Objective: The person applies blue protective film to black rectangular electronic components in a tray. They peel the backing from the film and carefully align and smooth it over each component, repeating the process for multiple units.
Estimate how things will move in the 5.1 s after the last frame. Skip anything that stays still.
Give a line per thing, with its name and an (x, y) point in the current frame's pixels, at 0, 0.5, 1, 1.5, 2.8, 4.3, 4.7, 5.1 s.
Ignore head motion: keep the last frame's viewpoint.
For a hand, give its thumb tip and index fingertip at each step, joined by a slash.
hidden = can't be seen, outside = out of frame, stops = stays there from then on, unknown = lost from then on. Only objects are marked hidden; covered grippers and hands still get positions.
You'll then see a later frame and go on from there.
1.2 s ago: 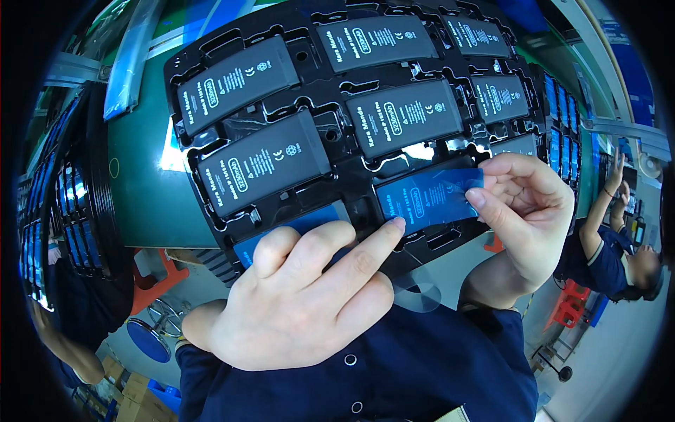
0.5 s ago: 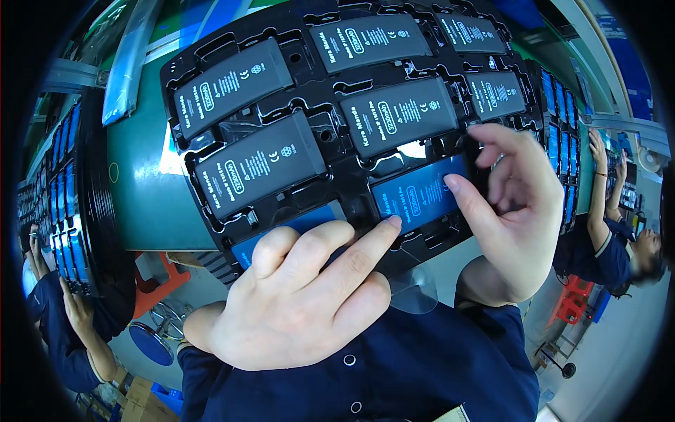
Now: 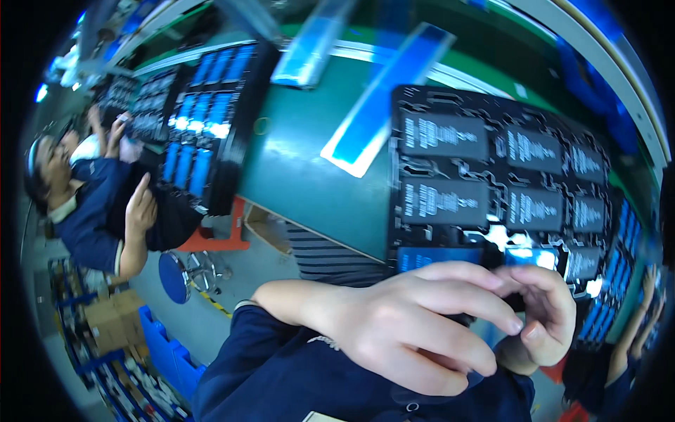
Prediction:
blue protective film: hidden (504, 343) (486, 316) (483, 310) (479, 254) (513, 263) (604, 225) (589, 256)
clear plastic backing strip: (420, 398) (407, 366) (405, 357) (427, 355) hidden hidden hidden hidden
left hand: (460, 371)/(453, 374) (489, 320)/(518, 306) (493, 301)/(501, 288) (437, 293)/(450, 285) (277, 232)/(278, 230) (368, 262)/(366, 259) (375, 269)/(375, 266) (361, 279)/(362, 275)
right hand: (528, 334)/(520, 264) (518, 297)/(535, 247) (509, 298)/(529, 259) (505, 309)/(511, 299) (503, 267)/(511, 251) (536, 280)/(544, 266) (614, 260)/(623, 245) (609, 266)/(612, 254)

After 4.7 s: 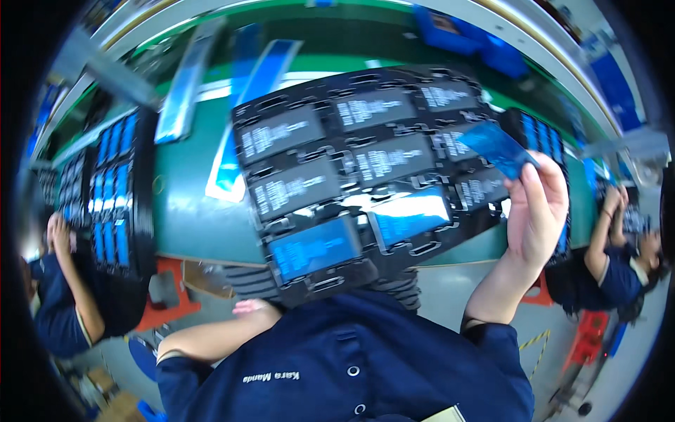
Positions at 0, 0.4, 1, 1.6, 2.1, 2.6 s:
blue protective film: (497, 149) (499, 184) (485, 192) (480, 201) (479, 201) (480, 195)
left hand: (309, 283)/(309, 280) (297, 297)/(298, 294) (276, 343)/(273, 329) (437, 252)/(436, 175) (438, 254)/(442, 187) (440, 253)/(451, 206)
right hand: (526, 174)/(529, 156) (527, 184)/(525, 171) (507, 184)/(504, 165) (505, 192)/(504, 174) (505, 193)/(505, 174) (499, 195)/(500, 168)

